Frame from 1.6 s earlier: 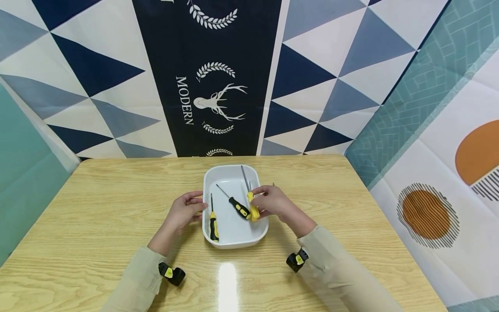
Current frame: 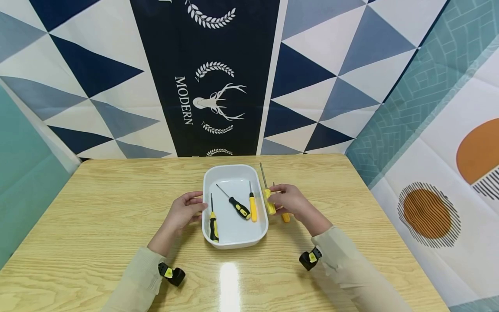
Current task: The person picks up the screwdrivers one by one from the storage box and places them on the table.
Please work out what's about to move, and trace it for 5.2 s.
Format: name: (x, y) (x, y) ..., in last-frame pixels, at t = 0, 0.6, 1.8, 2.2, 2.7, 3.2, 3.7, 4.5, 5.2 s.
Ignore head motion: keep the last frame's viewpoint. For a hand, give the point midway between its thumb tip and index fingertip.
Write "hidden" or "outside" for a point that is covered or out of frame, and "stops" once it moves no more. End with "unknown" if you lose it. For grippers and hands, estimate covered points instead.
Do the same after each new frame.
long yellow-handled screwdriver: (267, 192) (273, 193) (279, 193) (282, 193) (286, 194) (288, 197) stops
right hand: (276, 195) (281, 195) (288, 195) (290, 196) (294, 196) (297, 199) (298, 200) stops

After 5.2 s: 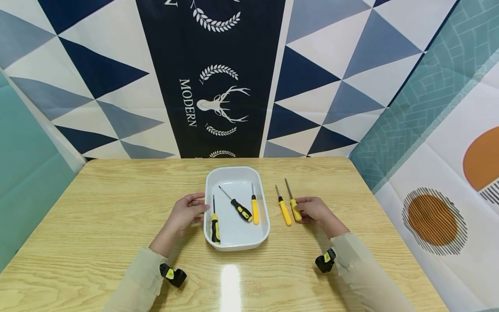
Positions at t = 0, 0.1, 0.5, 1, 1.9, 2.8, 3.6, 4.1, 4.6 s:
long yellow-handled screwdriver: (293, 203) (293, 203) (291, 203) (292, 202) (291, 201) (282, 199) stops
right hand: (302, 205) (302, 205) (302, 206) (303, 206) (304, 207) (304, 200) (299, 190) (295, 190) (285, 194)

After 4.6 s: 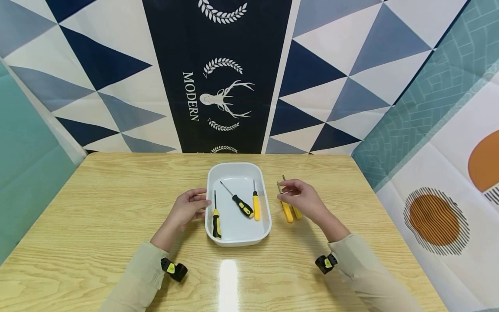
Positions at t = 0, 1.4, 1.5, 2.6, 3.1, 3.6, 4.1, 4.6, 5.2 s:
right hand: (287, 191) (268, 198) (266, 198) (247, 205) (238, 210) (230, 213) (226, 215) stops

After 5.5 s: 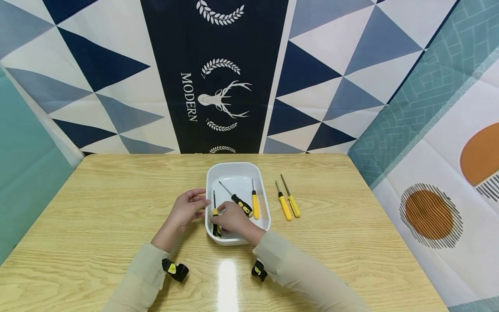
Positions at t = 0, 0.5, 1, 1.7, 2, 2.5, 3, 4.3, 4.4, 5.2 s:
black and yellow screwdriver: (215, 214) (216, 214) (216, 214) (221, 212) (223, 210) (226, 207) (231, 204) (242, 195) (242, 195) (253, 187)
right hand: (222, 216) (223, 218) (224, 219) (228, 215) (229, 214) (234, 211) (239, 207) (250, 198) (250, 197) (262, 188)

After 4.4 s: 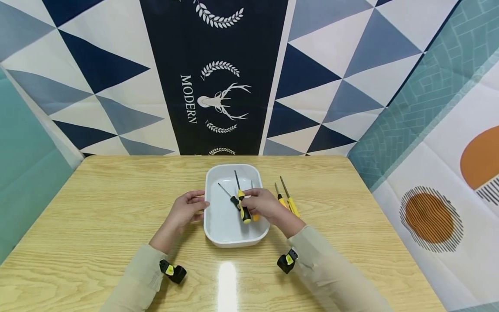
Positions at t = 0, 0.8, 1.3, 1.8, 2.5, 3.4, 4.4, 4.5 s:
black and yellow screwdriver: (241, 197) (252, 189) (261, 185) (270, 185) (283, 186) (296, 192) (301, 196) (302, 196)
right hand: (249, 199) (261, 190) (270, 187) (278, 186) (292, 187) (305, 192) (309, 196) (310, 196)

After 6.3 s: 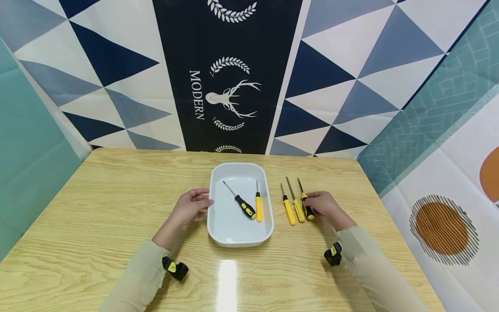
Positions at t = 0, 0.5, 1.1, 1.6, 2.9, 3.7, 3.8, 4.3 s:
left hand: (219, 196) (219, 196) (219, 196) (219, 196) (216, 195) (206, 194) (204, 194) (201, 194)
right hand: (313, 199) (311, 198) (311, 199) (312, 199) (305, 190) (291, 191) (288, 192) (279, 194)

